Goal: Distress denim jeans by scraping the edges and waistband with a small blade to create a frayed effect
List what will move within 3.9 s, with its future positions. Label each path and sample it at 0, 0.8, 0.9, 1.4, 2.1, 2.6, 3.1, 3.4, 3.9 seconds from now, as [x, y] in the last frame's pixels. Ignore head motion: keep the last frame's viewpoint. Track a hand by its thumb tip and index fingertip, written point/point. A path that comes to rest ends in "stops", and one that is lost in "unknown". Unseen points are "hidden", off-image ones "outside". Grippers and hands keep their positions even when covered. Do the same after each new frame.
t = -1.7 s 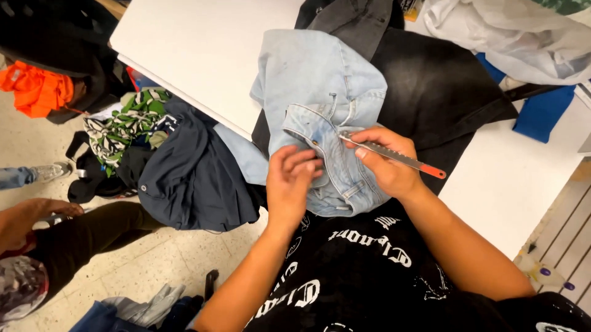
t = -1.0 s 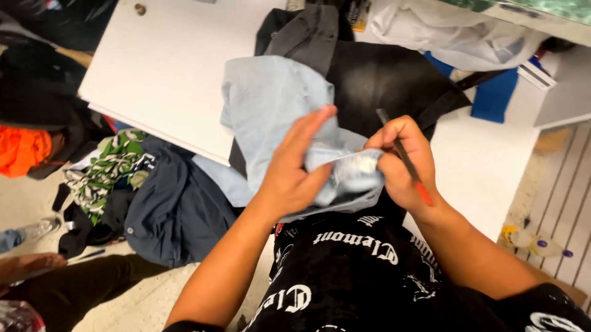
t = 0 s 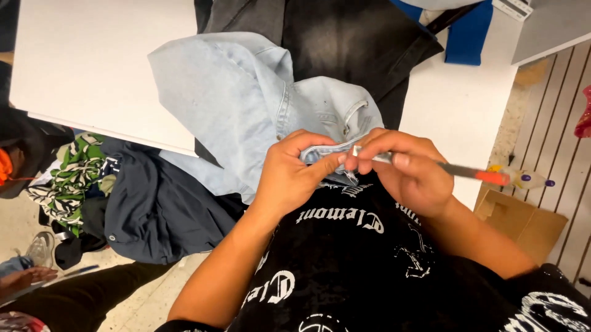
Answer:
metal blade with red end: [431, 166] [443, 148] [444, 147] [479, 143] [433, 143] [425, 136] [482, 169] [420, 189] [395, 186]
left hand: [344, 156]/[339, 144] [351, 166]/[356, 153] [351, 166]/[356, 153] [344, 160]/[347, 153] [344, 163]/[348, 155] [344, 165]/[348, 157] [343, 159]/[348, 151] [348, 163]/[350, 153] [350, 167]/[351, 156]
right hand: [399, 161]/[362, 163] [393, 157]/[379, 150] [394, 155]/[378, 149] [422, 140]/[405, 142] [382, 149]/[373, 147] [376, 148]/[370, 147] [423, 132]/[413, 129] [353, 154]/[372, 154] [363, 151]/[368, 155]

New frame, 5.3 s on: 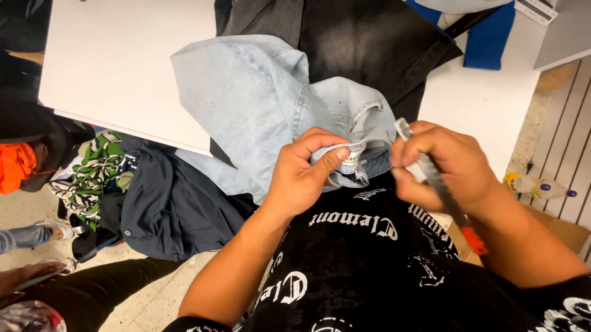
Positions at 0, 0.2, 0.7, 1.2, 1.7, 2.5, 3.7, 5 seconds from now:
light blue denim jeans: [280, 113] [279, 112] [279, 113] [278, 111] [277, 114] [279, 115] [266, 127] [261, 108]
metal blade with red end: [440, 187] [415, 176] [407, 186] [413, 179] [393, 170] [401, 181] [386, 180] [421, 167]
left hand: [346, 151]/[348, 146] [354, 157]/[356, 149] [360, 163]/[363, 154] [348, 148]/[352, 141] [351, 149]/[353, 141] [349, 155]/[355, 148] [203, 156]/[179, 160] unknown
right hand: [393, 170]/[406, 165] [367, 158]/[388, 150] [368, 158]/[380, 159] [368, 151]/[387, 154] [363, 142]/[369, 147] [359, 146]/[376, 152] [336, 172]/[336, 166] [362, 149]/[387, 125]

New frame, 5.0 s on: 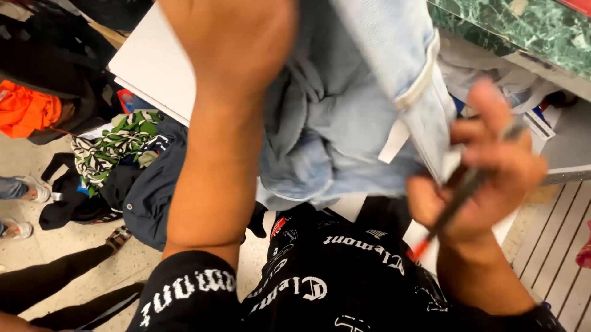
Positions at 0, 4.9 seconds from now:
light blue denim jeans: [346, 115] [253, 157]

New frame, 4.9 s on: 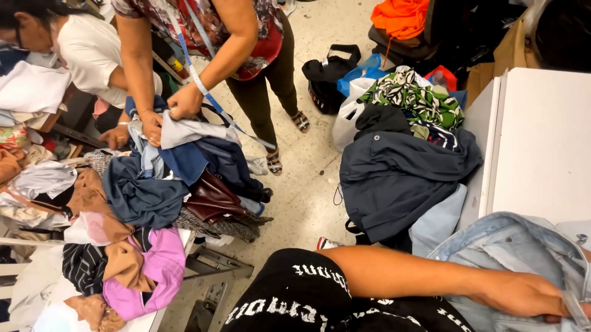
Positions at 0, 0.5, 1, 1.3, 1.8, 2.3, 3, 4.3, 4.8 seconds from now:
light blue denim jeans: [503, 263] [505, 252] [557, 289] [585, 289] outside outside outside outside [583, 278]
left hand: [587, 307]/[551, 323] [576, 319]/[576, 304] [585, 318]/[572, 325] [587, 281]/[573, 301] outside/[586, 292] outside/[566, 296] [588, 295]/[562, 299] [576, 301]/[539, 295] [552, 288]/[582, 264]

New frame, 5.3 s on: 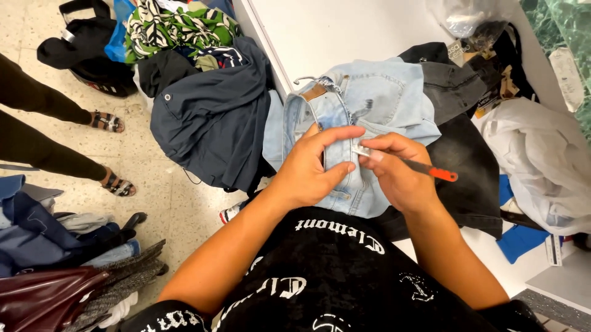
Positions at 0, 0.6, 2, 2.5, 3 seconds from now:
light blue denim jeans: [356, 124] [358, 122] [321, 137] [349, 129] [357, 127]
metal blade with red end: [406, 163] [423, 170] hidden [398, 167] [418, 176]
left hand: [351, 168]/[361, 133] [367, 169]/[378, 124] [370, 143]/[370, 113] [344, 178]/[351, 153] [358, 174]/[368, 132]
right hand: [372, 155]/[366, 147] [389, 158]/[380, 149] [392, 163]/[385, 146] [363, 167]/[361, 159] [380, 168]/[379, 162]

